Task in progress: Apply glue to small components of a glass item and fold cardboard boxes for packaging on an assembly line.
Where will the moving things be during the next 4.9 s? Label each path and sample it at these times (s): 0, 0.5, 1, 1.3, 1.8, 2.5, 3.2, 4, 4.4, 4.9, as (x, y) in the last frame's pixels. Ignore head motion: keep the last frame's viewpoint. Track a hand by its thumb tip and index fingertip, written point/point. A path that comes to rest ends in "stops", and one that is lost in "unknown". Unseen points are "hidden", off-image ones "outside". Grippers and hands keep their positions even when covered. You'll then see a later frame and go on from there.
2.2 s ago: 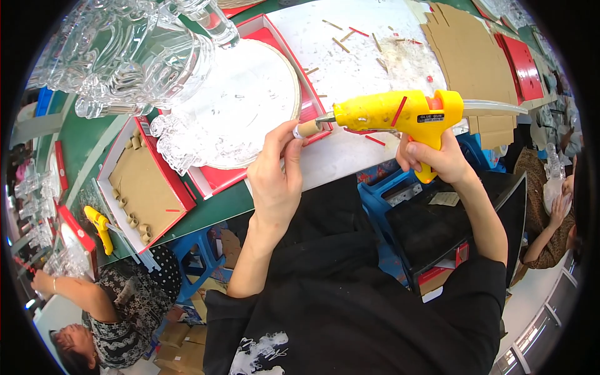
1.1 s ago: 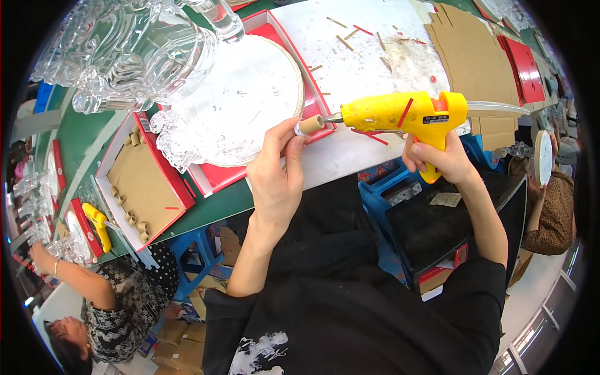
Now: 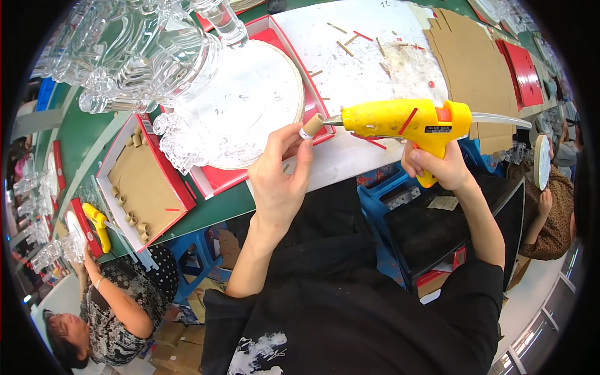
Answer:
yellow hot glue gun: (419, 123) (419, 124) (414, 128) (413, 130) (422, 112) (429, 102) (422, 102) (415, 77) stops
small cardboard tube: (312, 126) (313, 125) (311, 124) (311, 125) (322, 125) (316, 137) (324, 132) (319, 134) (347, 143) (252, 104)
glass ornament on round base in red tray: (225, 98) (225, 98) (225, 98) (225, 98) (225, 98) (225, 98) (225, 98) (225, 98) (225, 98) (159, 59)
left hand: (305, 140)/(297, 125) (309, 140)/(298, 127) (307, 140)/(297, 128) (305, 140)/(296, 128) (311, 137)/(304, 122) (306, 136)/(300, 135) (306, 136)/(307, 137) (312, 149)/(315, 128) unknown
right hand: (410, 153)/(406, 147) (408, 155)/(405, 141) (405, 158)/(404, 149) (404, 157)/(405, 153) (411, 141)/(409, 127) (418, 123)/(417, 107) (412, 124)/(413, 108) (409, 93)/(404, 88) (408, 90)/(404, 85) (405, 90)/(403, 85)

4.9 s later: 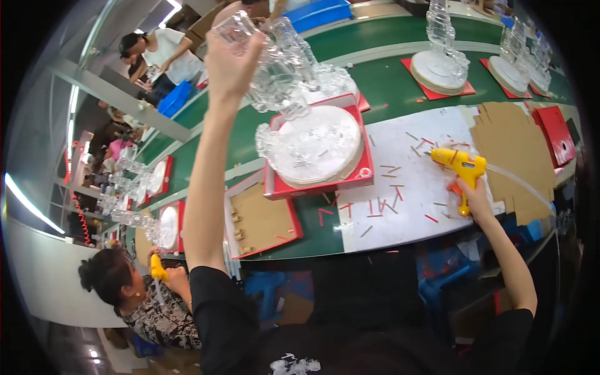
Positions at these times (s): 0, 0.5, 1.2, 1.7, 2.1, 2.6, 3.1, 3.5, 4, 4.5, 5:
small cardboard tube: (365, 172) (257, 144) hidden hidden hidden hidden hidden hidden hidden hidden hidden
glass ornament on round base in red tray: (309, 136) (221, 126) (232, 127) (222, 132) stops
foldable cardboard box blank: (514, 156) (514, 156) (514, 156) (514, 156) (514, 156) (514, 156) (514, 156) (519, 153) (532, 135) (484, 80) (351, 226)
left hand: (263, 36)/(232, 29) (180, 92)/(168, 85) (195, 94)/(179, 91) (297, 176)/(292, 148) (377, 226)/(378, 200) (372, 217)/(376, 203) (374, 218)/(379, 208) (367, 217)/(372, 206) (365, 217)/(369, 206) (347, 217)/(346, 178) (274, 259)/(282, 238)
right hand: (458, 178)/(458, 174) (456, 175)/(456, 171) (465, 178)/(466, 175) (464, 182)/(465, 176) (459, 165)/(459, 164) (533, 198)/(530, 194) (539, 192)/(550, 187) (540, 194)/(549, 201) (567, 163)/(568, 161) (561, 159)/(555, 137) (477, 179)/(461, 175)

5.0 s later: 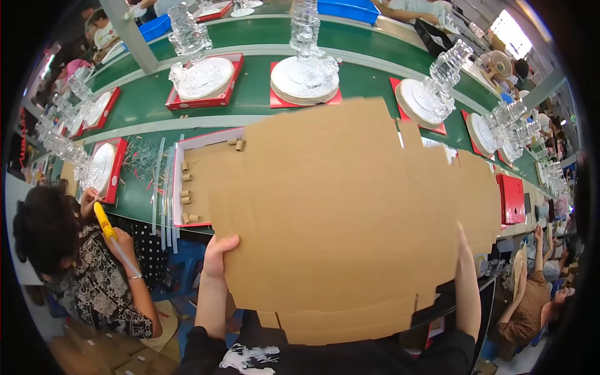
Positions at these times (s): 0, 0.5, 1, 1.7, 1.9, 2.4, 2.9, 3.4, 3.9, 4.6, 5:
foldable cardboard box blank: (337, 220) (343, 223) (346, 247) (343, 245) (343, 248) (337, 256) (344, 242) (343, 244) (351, 269) (354, 255) (346, 246)
left hand: (236, 237)/(247, 214) (284, 236)/(278, 208) (297, 225)/(300, 205) (303, 193)/(304, 172) (292, 201)/(300, 186) (298, 193)/(301, 190) (323, 170)/(327, 165) (325, 175)/(329, 164) (332, 204)/(334, 195) (304, 232)/(295, 208) (319, 181)/(323, 172)
right hand: (447, 212)/(431, 205) (407, 217)/(399, 198) (412, 226)/(389, 209) (412, 208)/(402, 192) (410, 208)/(394, 200) (405, 206)/(392, 200) (397, 183)/(386, 185) (393, 186)/(381, 185) (379, 205)/(369, 198) (387, 184)/(375, 182) (393, 191)/(384, 184)

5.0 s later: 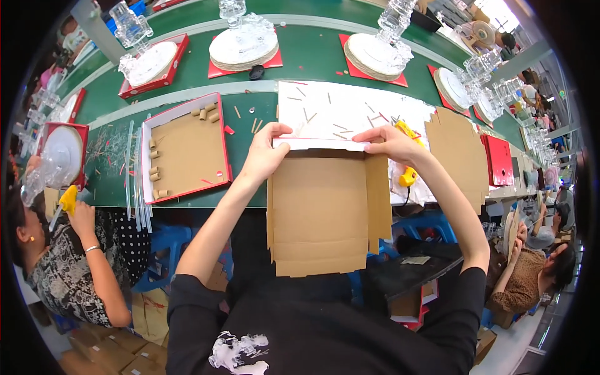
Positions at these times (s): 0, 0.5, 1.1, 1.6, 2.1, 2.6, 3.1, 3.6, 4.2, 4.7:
foldable cardboard box blank: (322, 206) (317, 204) (325, 202) (356, 185) (315, 132) (320, 197) (311, 192) (318, 199) (317, 201) (310, 212)
left hand: (285, 140)/(289, 131) (288, 142)/(290, 141) (301, 144)/(301, 143) (287, 174)/(282, 124) (244, 180)/(207, 150) (256, 195)/(257, 163) (254, 160)/(257, 137) (277, 138)/(280, 145) (286, 140)/(290, 143) (292, 146)/(298, 145)
right hand: (367, 146)/(357, 139) (356, 144)/(352, 142) (351, 146)/(350, 141) (394, 144)/(392, 144) (353, 197)/(357, 170) (391, 167)/(382, 147) (369, 156)/(358, 157) (361, 140)/(354, 145) (361, 153)/(348, 150) (359, 177)/(345, 156)

